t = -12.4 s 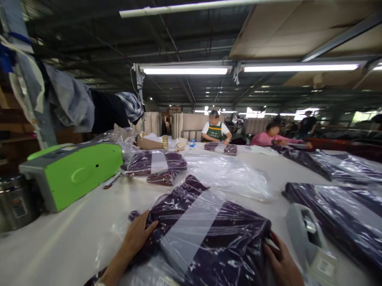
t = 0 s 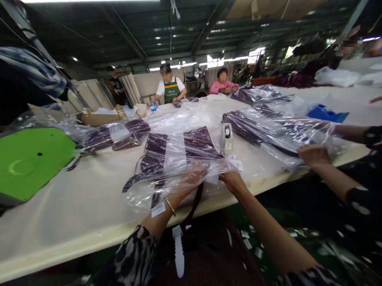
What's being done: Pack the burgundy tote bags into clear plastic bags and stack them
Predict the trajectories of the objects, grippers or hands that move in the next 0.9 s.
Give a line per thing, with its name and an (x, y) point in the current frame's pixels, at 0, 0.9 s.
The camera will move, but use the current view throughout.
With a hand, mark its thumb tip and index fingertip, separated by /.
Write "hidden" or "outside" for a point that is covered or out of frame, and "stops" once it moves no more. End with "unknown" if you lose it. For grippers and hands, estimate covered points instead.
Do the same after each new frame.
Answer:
small white barcode sticker: (158, 209) (151, 192)
left hand: (207, 170)/(211, 170) (197, 150)/(198, 153)
right hand: (217, 167)/(217, 162) (200, 157)/(199, 153)

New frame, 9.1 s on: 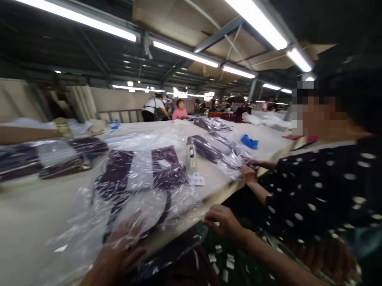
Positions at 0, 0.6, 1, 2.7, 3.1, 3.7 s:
burgundy tote bag: (142, 171) (142, 171) (142, 176) (141, 175) (143, 172) (145, 179)
clear plastic bag: hidden (148, 200) (147, 203) (140, 209) (143, 208) (152, 198)
small white barcode sticker: hidden outside hidden hidden hidden (103, 182)
right hand: (204, 226)/(206, 222) (189, 219)/(186, 222) (125, 198)/(125, 184) (90, 223)/(96, 204) (109, 196)/(114, 183) (153, 156)/(156, 150)

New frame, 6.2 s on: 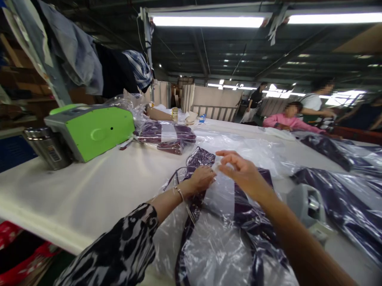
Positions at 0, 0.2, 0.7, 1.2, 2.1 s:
small white barcode sticker: (217, 165) (217, 151) (210, 160) (209, 162) (207, 164)
left hand: (216, 177)/(216, 172) (211, 175)/(213, 165) (209, 181)/(209, 170) (209, 181)/(209, 170) (163, 248)/(167, 265)
right hand: (218, 167)/(220, 169) (217, 150)/(217, 151) (209, 159)/(211, 160) (208, 162)/(211, 163) (206, 165)/(207, 161)

